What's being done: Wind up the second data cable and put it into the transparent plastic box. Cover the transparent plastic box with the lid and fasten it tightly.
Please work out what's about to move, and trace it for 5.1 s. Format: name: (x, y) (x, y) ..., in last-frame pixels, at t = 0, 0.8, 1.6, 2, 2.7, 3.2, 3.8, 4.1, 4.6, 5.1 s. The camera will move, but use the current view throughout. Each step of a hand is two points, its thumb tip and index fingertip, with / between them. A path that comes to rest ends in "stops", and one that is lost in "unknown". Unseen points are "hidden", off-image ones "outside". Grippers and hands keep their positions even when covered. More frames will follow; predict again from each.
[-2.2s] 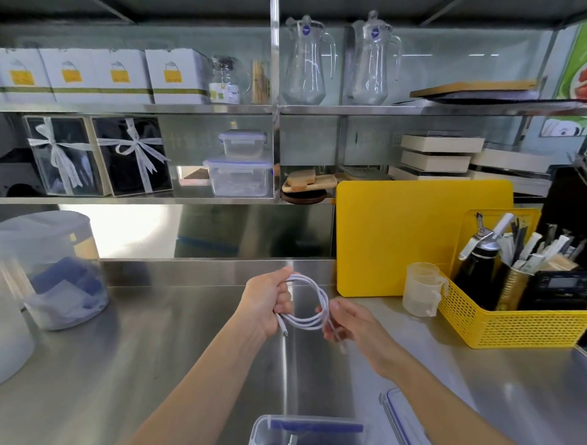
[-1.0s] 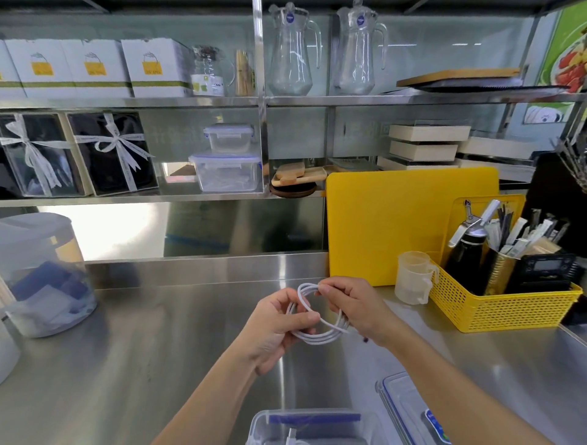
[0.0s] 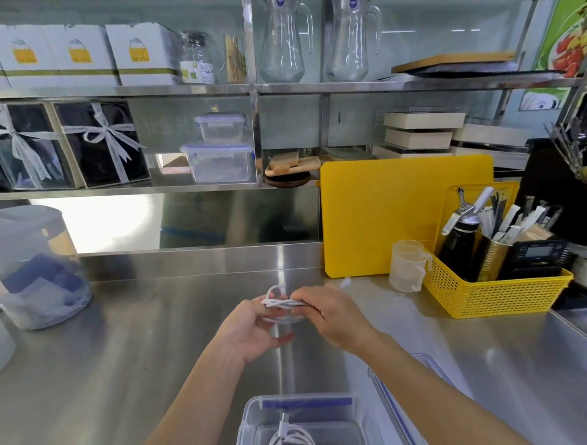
white data cable: (284, 306) (301, 315) (304, 328) (307, 331) (326, 411) (340, 444) outside outside outside outside
left hand: (284, 318)/(288, 294) (287, 303)/(301, 301) (293, 307)/(302, 310) (299, 321)/(304, 323) (306, 404)/(300, 396) (320, 423)/(319, 429) (320, 419)/(319, 420) (316, 425)/(319, 421) (328, 385)/(321, 378) (397, 394)/(372, 346)
right hand: (292, 302)/(287, 303) (304, 309)/(313, 285) (311, 313)/(314, 318) (312, 303)/(316, 303) (331, 386)/(338, 380) (351, 407)/(348, 394) (355, 418)/(347, 406) (354, 427)/(350, 414) (349, 396)/(347, 399) (419, 397)/(429, 360)

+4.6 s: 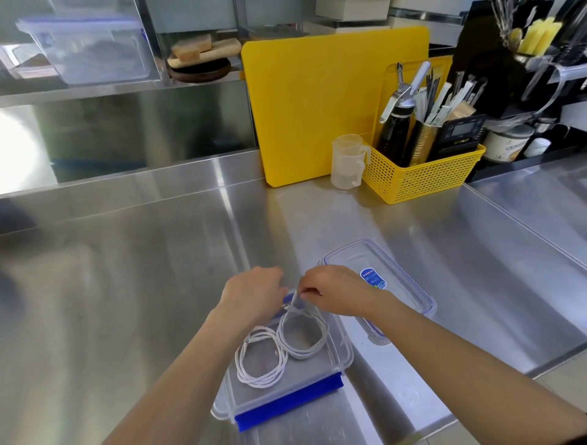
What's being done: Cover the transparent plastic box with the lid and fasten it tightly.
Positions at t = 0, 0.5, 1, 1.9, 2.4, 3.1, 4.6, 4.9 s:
transparent lid with blue label: (377, 286) (377, 286) (376, 286) (274, 243) (269, 324) (271, 338) (269, 330) (270, 330)
left hand: (283, 283)/(276, 279) (346, 276)/(321, 242) (361, 256)/(347, 257) (233, 245)/(241, 252) (214, 322)/(217, 331) (214, 340)/(224, 339) (229, 346)/(226, 354) (220, 294)/(233, 314)
right hand: (304, 288)/(303, 290) (364, 274)/(372, 242) (379, 283)/(399, 279) (320, 220)/(326, 216) (297, 270)/(303, 257) (299, 281)/(303, 268) (301, 279)/(307, 268) (288, 271)/(299, 280)

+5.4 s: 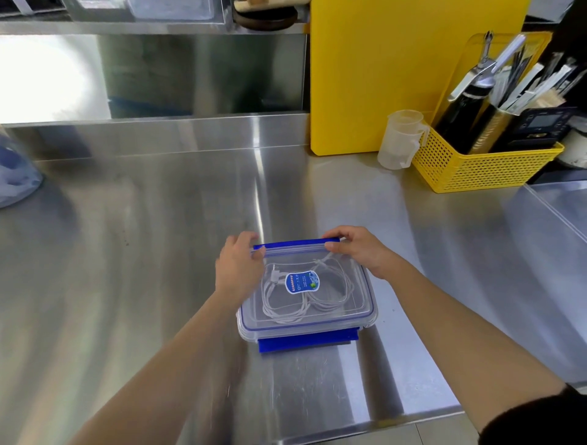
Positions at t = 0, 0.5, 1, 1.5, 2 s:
left hand: (260, 248)/(259, 240) (296, 370)/(333, 321) (320, 347)/(327, 322) (349, 336)/(352, 311) (336, 339)/(358, 307)
right hand: (324, 243)/(321, 239) (323, 245)/(323, 242) (297, 244)/(305, 244) (288, 248)/(285, 233) (287, 247)/(291, 245)

